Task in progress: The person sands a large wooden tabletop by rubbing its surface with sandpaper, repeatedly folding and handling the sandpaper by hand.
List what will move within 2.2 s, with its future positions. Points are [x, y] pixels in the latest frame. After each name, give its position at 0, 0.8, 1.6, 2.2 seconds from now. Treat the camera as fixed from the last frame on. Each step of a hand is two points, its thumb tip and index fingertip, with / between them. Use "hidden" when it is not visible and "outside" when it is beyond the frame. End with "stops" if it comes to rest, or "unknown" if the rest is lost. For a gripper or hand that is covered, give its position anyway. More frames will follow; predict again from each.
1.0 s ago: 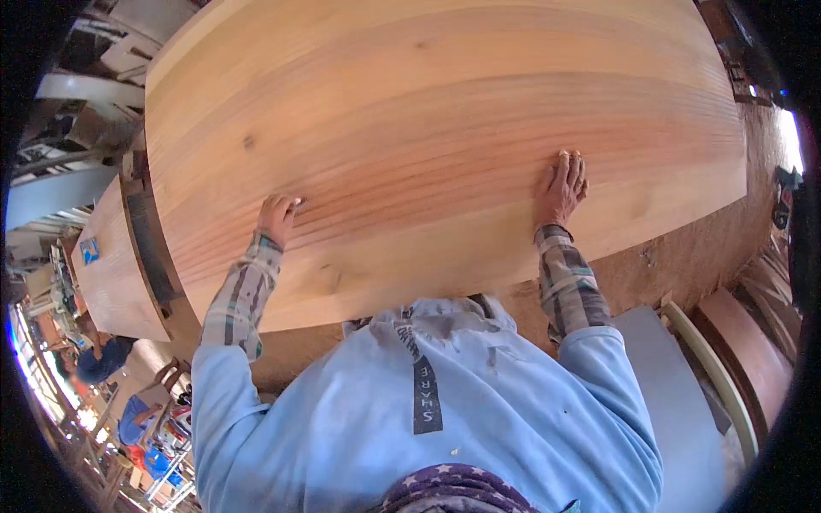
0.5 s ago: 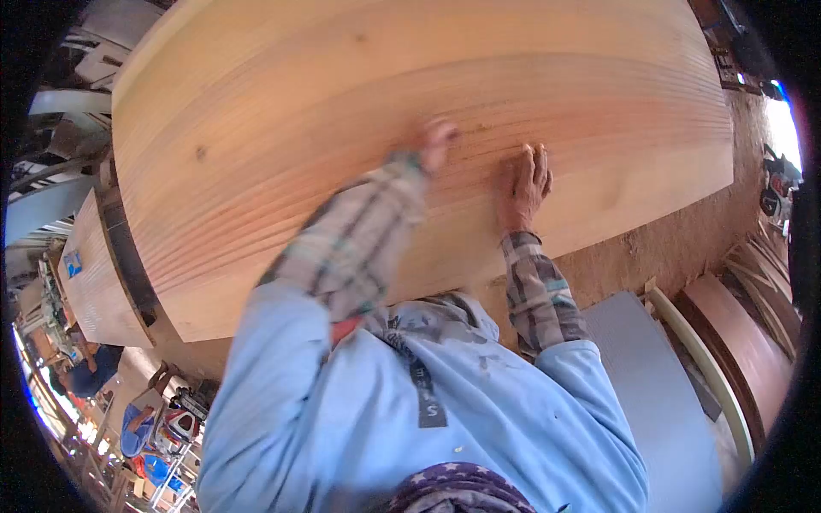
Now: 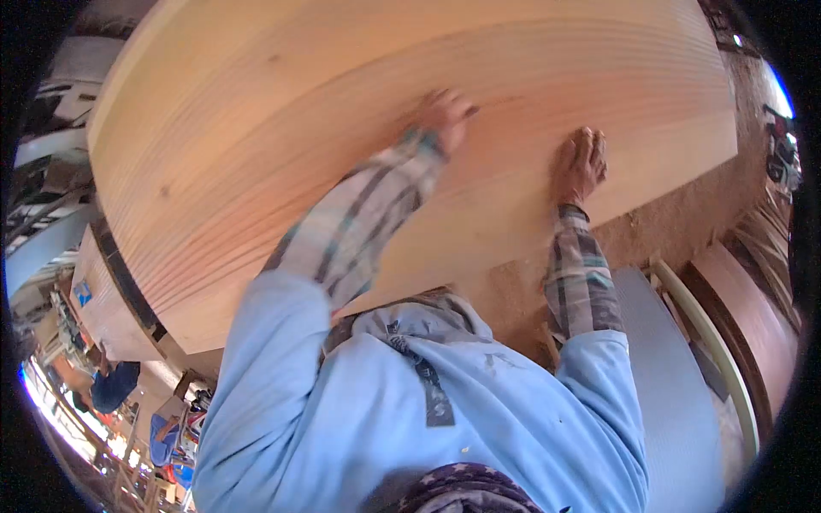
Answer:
small folded sandpaper: [468, 112] [575, 84] [520, 96] [475, 119]
left hand: [469, 115]/[471, 110] [566, 86]/[569, 82] [508, 105]/[513, 95] [466, 137]/[469, 119]

